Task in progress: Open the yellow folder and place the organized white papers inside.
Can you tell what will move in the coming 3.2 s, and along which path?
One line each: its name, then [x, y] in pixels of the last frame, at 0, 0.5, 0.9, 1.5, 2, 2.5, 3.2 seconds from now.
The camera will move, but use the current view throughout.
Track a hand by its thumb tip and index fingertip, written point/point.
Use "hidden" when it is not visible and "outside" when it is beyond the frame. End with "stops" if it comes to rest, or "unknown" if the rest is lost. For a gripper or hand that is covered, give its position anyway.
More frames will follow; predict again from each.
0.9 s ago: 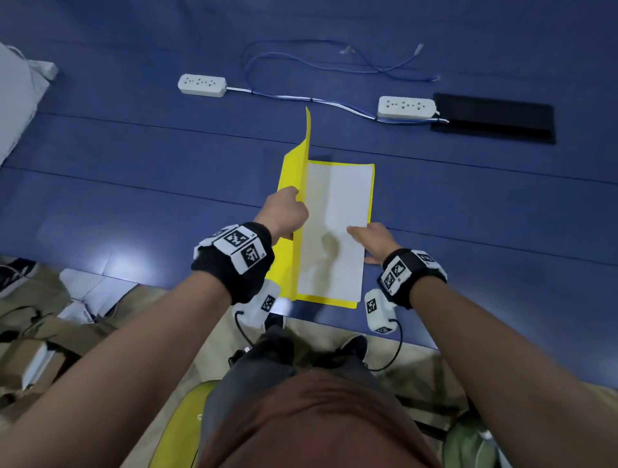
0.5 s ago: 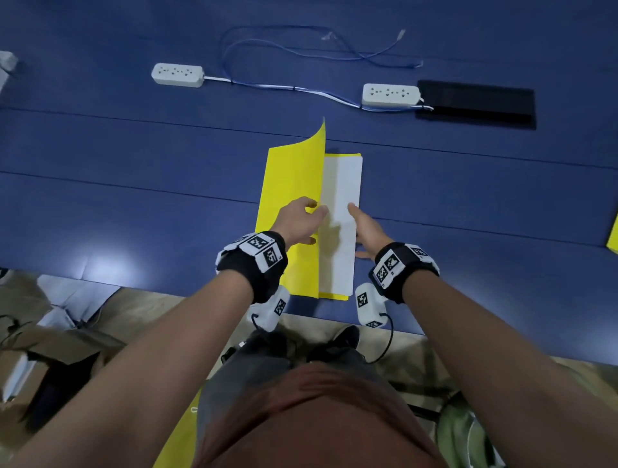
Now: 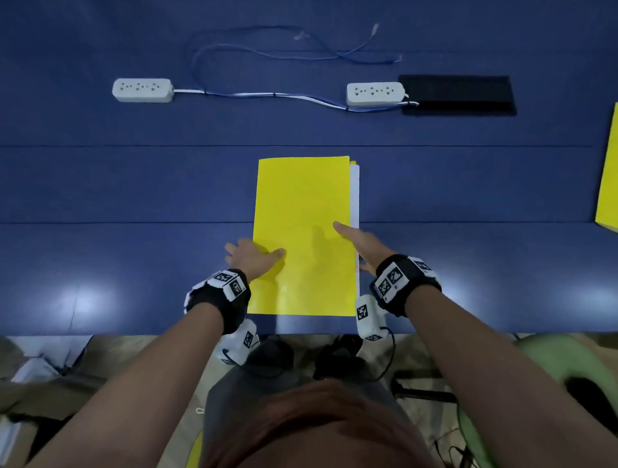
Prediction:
yellow folder: [304, 235] [296, 220] [313, 163] [320, 200] [312, 195] [314, 181] [308, 230]
stack of white papers: [354, 217] [348, 193] [414, 155] [406, 199] [400, 191] [396, 175] [357, 194]
left hand: [286, 249]/[247, 247] [276, 248]/[257, 229] [271, 208]/[263, 183] [277, 229]/[272, 208] [271, 223]/[264, 199] [268, 220]/[266, 204] [276, 240]/[266, 232]
right hand: [330, 218]/[354, 231] [315, 224]/[331, 218] [341, 206]/[353, 179] [345, 231]/[355, 208] [335, 223]/[347, 194] [338, 213]/[347, 198] [348, 242]/[360, 229]

